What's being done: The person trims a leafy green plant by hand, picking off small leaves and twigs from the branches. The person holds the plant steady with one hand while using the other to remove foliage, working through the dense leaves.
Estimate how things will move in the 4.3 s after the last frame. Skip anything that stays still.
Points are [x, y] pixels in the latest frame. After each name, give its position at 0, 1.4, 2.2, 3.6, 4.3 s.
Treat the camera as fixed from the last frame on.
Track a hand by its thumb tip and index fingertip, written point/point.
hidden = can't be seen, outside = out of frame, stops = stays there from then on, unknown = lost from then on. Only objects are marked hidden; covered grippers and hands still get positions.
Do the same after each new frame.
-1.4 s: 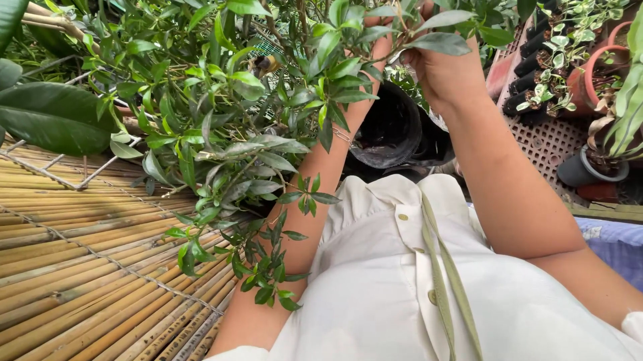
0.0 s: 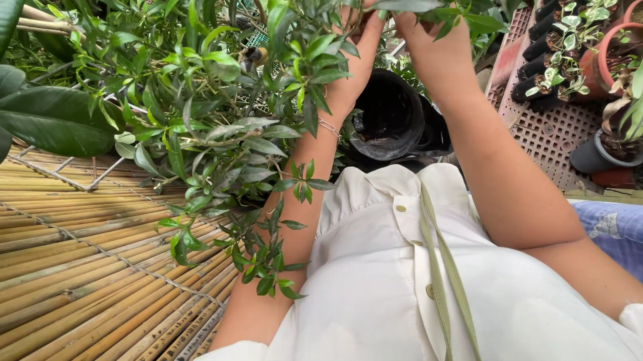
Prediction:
leafy green plant branch: [427, 8] [425, 14] [435, 13] [416, 48] [413, 53]
left hand: [381, 16]/[382, 3] [384, 20]/[374, 18] [379, 43]/[384, 14] [364, 74]/[365, 69] [371, 87]/[366, 81]
right hand: [399, 17]/[397, 18] [415, 16]/[415, 17] [435, 34]/[434, 19] [398, 100]/[393, 73] [395, 117]/[389, 97]

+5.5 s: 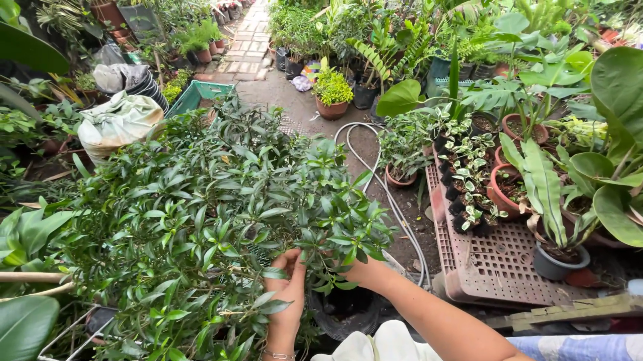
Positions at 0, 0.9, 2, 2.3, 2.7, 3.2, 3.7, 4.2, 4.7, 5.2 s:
leafy green plant branch: [332, 226] [330, 224] [333, 229] [330, 228] [332, 227] [330, 227] [331, 216] [333, 211] [328, 207] [327, 200]
left hand: [302, 258]/[303, 253] [300, 256]/[301, 256] [304, 267]/[302, 255] [302, 267]/[300, 255] [307, 272]/[299, 259] [309, 272]/[305, 257] [311, 261]/[306, 251] [308, 257]/[305, 248] [307, 252]/[304, 244] [307, 247]/[304, 243]
right hand: [332, 261]/[321, 246] [330, 263]/[322, 246] [325, 271]/[322, 256] [323, 268]/[322, 252] [322, 267]/[319, 249] [320, 267]/[317, 250] [327, 261]/[319, 248] [328, 256]/[325, 239] [325, 253]/[323, 235] [326, 248]/[319, 235]

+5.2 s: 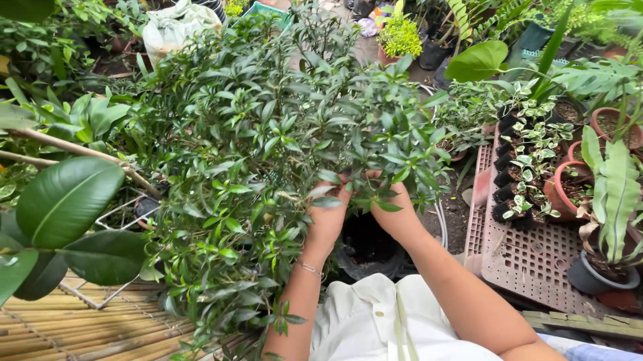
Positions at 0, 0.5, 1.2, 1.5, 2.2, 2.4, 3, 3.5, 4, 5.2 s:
leafy green plant branch: [382, 145] [377, 139] [372, 136] [376, 142] [374, 151] [371, 152] [372, 152] [373, 148] [375, 153] [366, 162]
left hand: [348, 187]/[347, 182] [346, 177]/[344, 173] [344, 169]/[344, 166] [347, 171]/[350, 165] [345, 183]/[348, 172] [347, 184]/[349, 172] [350, 172]/[350, 165] [349, 170]/[349, 164] [349, 168]/[349, 164] [343, 171]/[339, 169]
right hand: [365, 194]/[363, 179] [356, 188]/[355, 178] [361, 179]/[358, 164] [356, 182]/[356, 176] [357, 188]/[357, 180] [357, 187]/[356, 180] [352, 187]/[352, 180] [363, 178]/[364, 166] [363, 169]/[362, 168] [355, 176]/[356, 169]

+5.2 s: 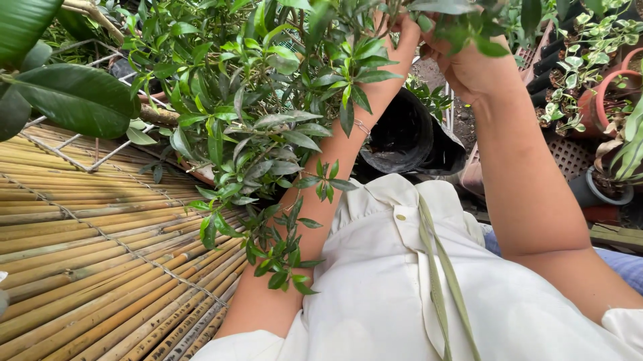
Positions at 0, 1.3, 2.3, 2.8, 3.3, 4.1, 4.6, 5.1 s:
leafy green plant branch: [447, 12] [458, 19] [460, 22] [475, 24] [464, 21] stops
left hand: [408, 27]/[404, 23] [414, 9]/[413, 28] [415, 9]/[408, 20] [416, 14]/[407, 24] [411, 11]/[403, 27] [415, 13]/[408, 26] [414, 11]/[410, 19] [416, 11]/[420, 17]
right hand: [427, 31]/[432, 19] [437, 18]/[435, 22] [437, 9]/[440, 10] [444, 9]/[442, 10] [448, 9]/[444, 5] [435, 15]/[438, 12] [441, 15]/[442, 16] [443, 28]/[451, 23]

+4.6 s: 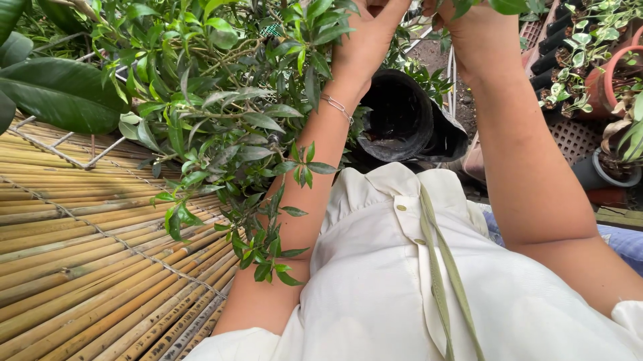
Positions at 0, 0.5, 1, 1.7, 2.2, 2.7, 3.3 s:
leafy green plant branch: [462, 4] [458, 3] [460, 5] [461, 4] outside outside outside
left hand: outside/[403, 2] outside outside outside [397, 17]/outside [407, 6]/outside [397, 10]/outside
right hand: outside [437, 10]/[445, 4] [430, 4]/[433, 1] [435, 4]/outside [428, 14]/outside [405, 11]/outside [435, 0]/outside

